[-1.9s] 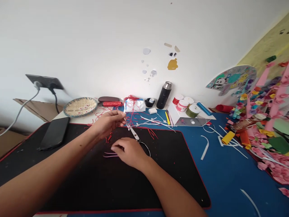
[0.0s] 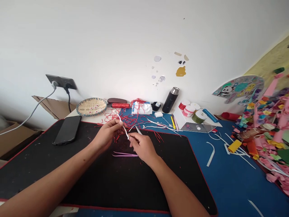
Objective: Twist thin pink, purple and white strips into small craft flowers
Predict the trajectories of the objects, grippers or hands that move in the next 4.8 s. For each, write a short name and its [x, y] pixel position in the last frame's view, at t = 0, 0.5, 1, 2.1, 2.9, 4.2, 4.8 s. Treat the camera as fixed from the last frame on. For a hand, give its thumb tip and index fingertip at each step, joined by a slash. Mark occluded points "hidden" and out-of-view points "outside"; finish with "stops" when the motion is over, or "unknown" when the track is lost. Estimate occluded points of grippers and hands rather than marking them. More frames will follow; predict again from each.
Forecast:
thin white strip: [123, 126] [121, 132] [114, 131] [120, 133] [130, 125] [108, 130] [101, 124]
left hand: [125, 123]/[122, 126] [123, 130]/[120, 133] [108, 120]/[107, 123] unknown
right hand: [130, 138]/[126, 137] [125, 138]/[125, 145] [124, 141]/[125, 150] [125, 139]/[122, 148] [133, 132]/[128, 139] [124, 140]/[125, 151] [127, 137]/[126, 145]

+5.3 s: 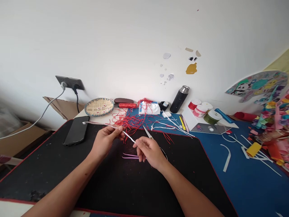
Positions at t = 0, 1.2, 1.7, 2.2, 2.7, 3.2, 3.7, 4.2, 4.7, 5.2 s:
thin white strip: [115, 127] [114, 127] [125, 135] [125, 134] [120, 134] [119, 136] [118, 137] [122, 137] [127, 133] [122, 130]
left hand: [124, 128]/[124, 131] [120, 126]/[120, 128] [127, 132]/[128, 135] [127, 130]/[127, 133] [111, 121]/[114, 122] [108, 118]/[113, 123] [107, 118]/[110, 125] [109, 117]/[116, 122] [128, 131]/[130, 134] [121, 126]/[124, 128]
right hand: [137, 139]/[134, 147] [135, 142]/[133, 146] [138, 137]/[133, 141] [134, 144]/[134, 150] [133, 146]/[134, 153] [132, 147]/[133, 155] [131, 150]/[132, 157] [131, 148]/[132, 154] [134, 143]/[133, 149] [134, 144]/[134, 148]

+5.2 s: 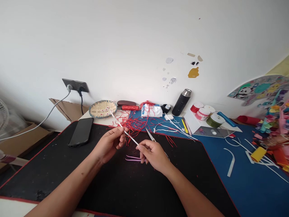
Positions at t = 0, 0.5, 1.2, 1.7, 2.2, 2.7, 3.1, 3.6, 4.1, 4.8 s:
thin white strip: [126, 132] [125, 130] [140, 142] [141, 144] [136, 144] [135, 144] [136, 145] [140, 149] [137, 152] [137, 150]
left hand: [125, 128]/[128, 130] [125, 129]/[127, 130] [138, 139]/[139, 141] [142, 146]/[142, 155] [143, 151]/[145, 159] [142, 152]/[141, 161] [143, 151]/[140, 161] [144, 155]/[141, 165] [140, 147]/[139, 149] [137, 143]/[135, 143]
right hand: [137, 146]/[137, 150] [141, 140]/[138, 141] [144, 137]/[141, 143] [141, 140]/[139, 145] [138, 144]/[136, 144] [136, 146]/[134, 146] [137, 144]/[134, 146] [136, 146]/[138, 151] [132, 152]/[139, 156] [135, 148]/[136, 154]

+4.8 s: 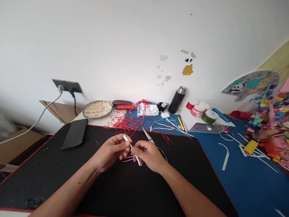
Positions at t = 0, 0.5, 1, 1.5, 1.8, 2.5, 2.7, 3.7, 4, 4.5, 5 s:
thin white strip: [133, 150] [134, 149] [133, 149] [134, 147] [133, 146] [133, 144] stops
left hand: [131, 143]/[130, 143] [131, 140]/[132, 141] [126, 138]/[128, 138] [130, 139]/[132, 140] [129, 137]/[129, 139] [128, 137]/[128, 138] [131, 140]/[131, 141] [133, 139]/[131, 143] [131, 137]/[129, 144] [133, 140]/[131, 142] [131, 142]/[130, 144]
right hand: [131, 148]/[132, 154] [132, 146]/[135, 154] [132, 146]/[134, 155] [132, 145]/[135, 153] [133, 143]/[134, 152] [134, 143]/[134, 149] [133, 144]/[132, 151] stops

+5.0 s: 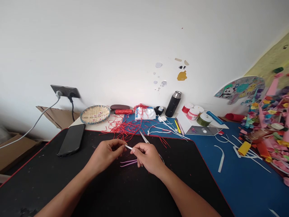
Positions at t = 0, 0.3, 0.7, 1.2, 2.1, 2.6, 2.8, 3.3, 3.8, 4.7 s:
left hand: [128, 146]/[128, 148] [129, 146]/[127, 149] [127, 144]/[126, 146] [128, 145]/[124, 149] [126, 145]/[123, 147] [125, 146]/[121, 148] [124, 143]/[121, 146] [127, 148]/[130, 143] [127, 148]/[128, 147] [129, 145]/[127, 153]

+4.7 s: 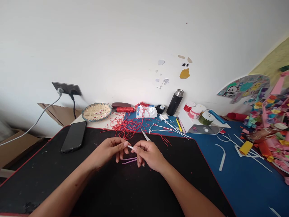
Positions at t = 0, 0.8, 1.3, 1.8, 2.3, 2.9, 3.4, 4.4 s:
thin white strip: [131, 147] [131, 148] [131, 149] [130, 148] [127, 144] [125, 140] [125, 139] [123, 136]
left hand: [131, 142]/[129, 150] [132, 144]/[127, 151] [131, 145]/[128, 151] [130, 144]/[125, 151] [123, 136]/[116, 145] [118, 132]/[111, 140] [117, 132]/[111, 139] [130, 143]/[132, 141]

